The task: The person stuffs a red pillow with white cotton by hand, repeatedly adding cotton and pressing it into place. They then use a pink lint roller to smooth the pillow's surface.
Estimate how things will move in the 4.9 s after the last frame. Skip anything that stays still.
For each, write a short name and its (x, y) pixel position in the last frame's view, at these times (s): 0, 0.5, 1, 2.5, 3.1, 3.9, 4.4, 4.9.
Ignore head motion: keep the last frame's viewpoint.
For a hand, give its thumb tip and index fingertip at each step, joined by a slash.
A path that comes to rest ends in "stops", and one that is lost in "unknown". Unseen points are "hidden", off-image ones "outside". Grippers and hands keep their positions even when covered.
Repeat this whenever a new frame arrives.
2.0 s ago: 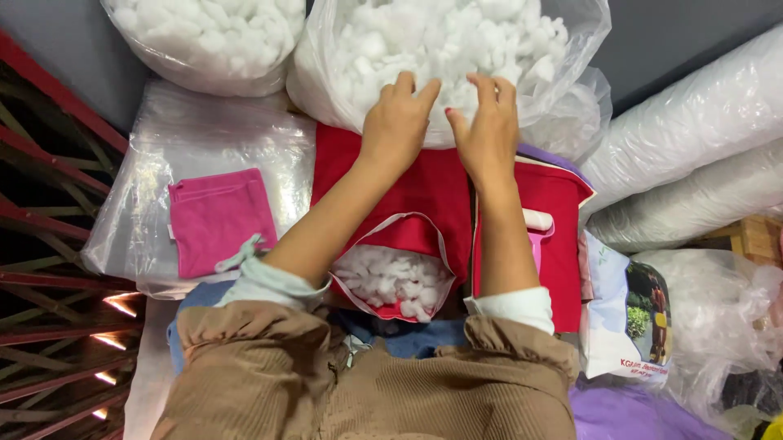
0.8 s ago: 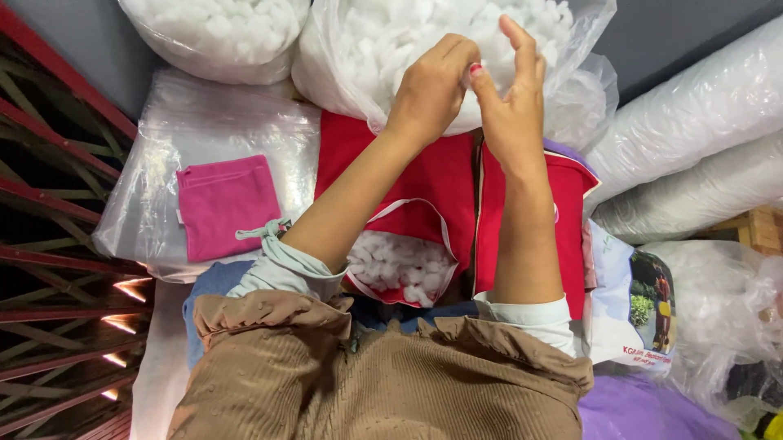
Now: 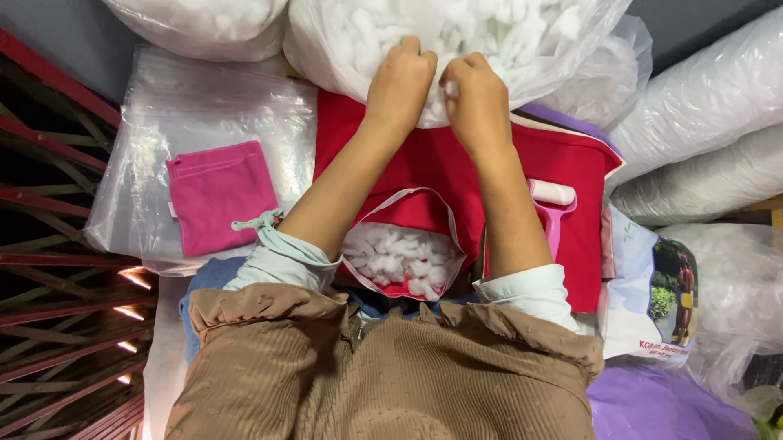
handful of white cotton: (451, 89) (567, 29) (595, 48) (447, 203) (420, 213) hidden hidden hidden
left hand: (415, 69)/(417, 71) (402, 39)/(408, 37) (514, 101)/(506, 14) (407, 260)/(409, 238) (402, 275)/(408, 257) (392, 257)/(393, 240) (391, 221)/(396, 197) (397, 268)/(398, 257)
right hand: (458, 96)/(448, 83) (560, 27)/(558, 12) (584, 18)/(598, 16) (444, 217)/(443, 194) (422, 226)/(410, 198) (444, 241)/(435, 236) (433, 222)/(432, 224) (417, 274)/(413, 258)

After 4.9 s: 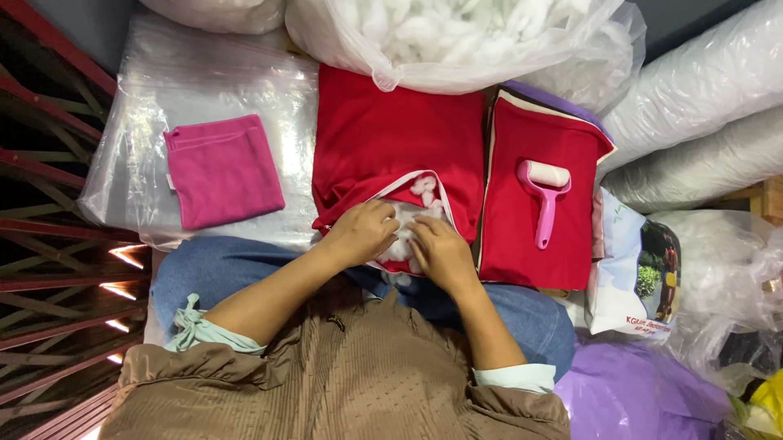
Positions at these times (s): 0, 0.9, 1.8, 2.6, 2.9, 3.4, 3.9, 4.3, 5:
left hand: (394, 238)/(395, 227) (390, 253)/(387, 226) (411, 243)/(408, 230) (384, 231)/(391, 205) (325, 238)/(319, 214) (347, 234)/(350, 234) (369, 227)/(372, 223) (369, 226)/(375, 224) (367, 216)/(363, 212)
right hand: (413, 245)/(409, 228) (409, 253)/(401, 233) (420, 245)/(418, 231) (399, 237)/(398, 211) (366, 242)/(358, 233) (382, 227)/(378, 229) (384, 226)/(390, 222) (384, 224)/(388, 219) (399, 223)/(397, 212)

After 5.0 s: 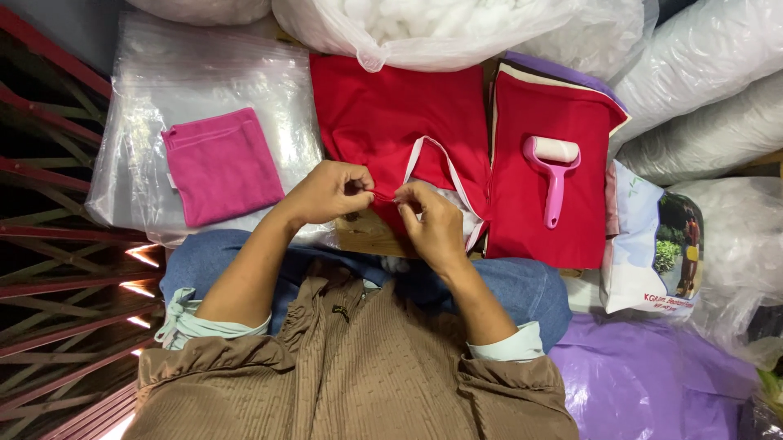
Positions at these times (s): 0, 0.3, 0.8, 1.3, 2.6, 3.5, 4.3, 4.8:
red zippered pillow: (409, 142) (405, 135) (403, 131) (417, 148) (412, 146) (398, 148) (392, 161) (392, 161)
left hand: (368, 203)/(364, 200) (344, 180)/(343, 177) (306, 174)/(301, 174) (421, 196)/(419, 189) (426, 219)/(425, 193) (400, 188)/(389, 161) (380, 162)/(367, 133) (384, 120)/(374, 90)
right hand: (401, 208)/(397, 198) (432, 201)/(429, 190) (485, 203)/(485, 193) (475, 225)/(479, 215) (442, 207)/(449, 220) (471, 199)/(487, 178) (406, 171)/(424, 144) (407, 117)/(427, 91)

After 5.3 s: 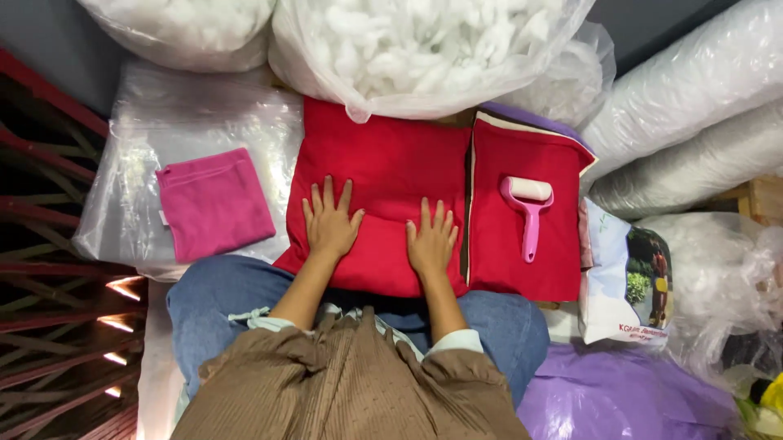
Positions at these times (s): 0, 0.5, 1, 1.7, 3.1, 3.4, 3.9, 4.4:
pink lint roller: (530, 208) (530, 208) (528, 199) (463, 231) (451, 221) (419, 174) (428, 136) (421, 135)
left hand: (362, 215)/(348, 185) (369, 245)/(359, 216) (365, 231)/(355, 204) (352, 230)/(345, 204) (360, 250)/(364, 223) (363, 194)/(358, 170) (362, 153)/(352, 134) (363, 148)/(350, 132)
right hand: (404, 226)/(420, 201) (425, 241)/(429, 220) (525, 224)/(540, 218) (479, 246)/(478, 226) (470, 228)/(463, 213) (451, 195)/(442, 176) (459, 157)/(451, 136) (456, 145)/(451, 128)

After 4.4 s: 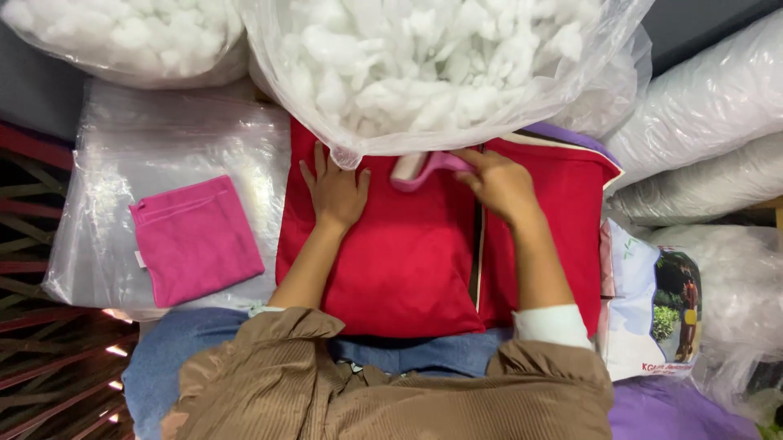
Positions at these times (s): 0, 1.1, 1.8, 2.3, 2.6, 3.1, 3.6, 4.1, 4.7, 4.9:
red zippered pillow: (384, 235) (384, 235) (393, 224) (397, 224) (418, 268) (470, 177) (415, 240) (373, 240) stops
pink lint roller: (429, 164) (472, 281) (543, 224) stops
left hand: (365, 173)/(352, 153) (357, 257)/(351, 227) (436, 179)/(442, 159) (430, 178)/(439, 162) (431, 236)/(443, 237) (391, 166)/(354, 139) (309, 240)/(296, 212) (355, 254)/(348, 219) (358, 242)/(350, 208) (351, 253)/(344, 217)
right hand: (469, 176)/(464, 155) (503, 299)/(493, 276) (419, 310)/(413, 271) (420, 290)/(424, 265) (472, 311)/(506, 251) (496, 241)/(515, 213) (523, 240)/(521, 225) (390, 246)/(398, 214) (383, 268)/(385, 232) (472, 240)/(477, 220)

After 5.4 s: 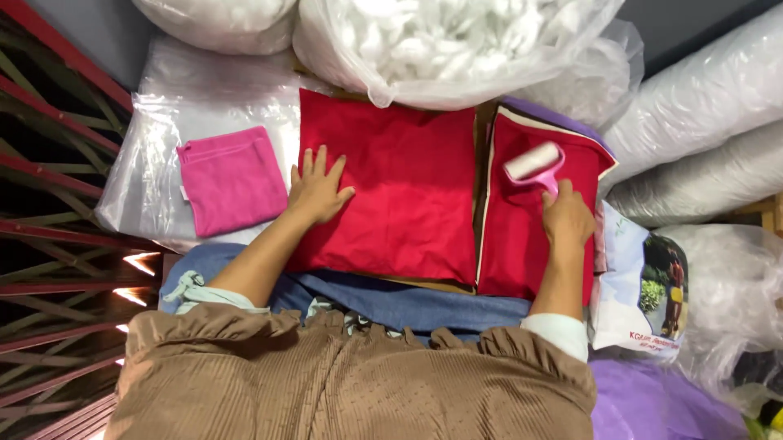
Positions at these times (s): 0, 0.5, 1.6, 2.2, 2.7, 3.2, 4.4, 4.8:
pink lint roller: (542, 175) (455, 183) (470, 239) (405, 211) (386, 159) (411, 198) (467, 162) (482, 150)
left hand: (351, 192)/(341, 161) (356, 220)/(346, 170) (361, 219)/(353, 183) (350, 204)/(337, 171) (348, 199)/(337, 169) (360, 211)/(352, 176) (350, 157)/(334, 135) (346, 137)/(334, 118)
right hand: (540, 199)/(554, 192) (472, 197)/(474, 184) (496, 261)/(494, 242) (440, 221)/(435, 203) (417, 175)/(414, 157) (445, 210)/(440, 193) (494, 172)/(488, 155) (500, 161)/(497, 144)

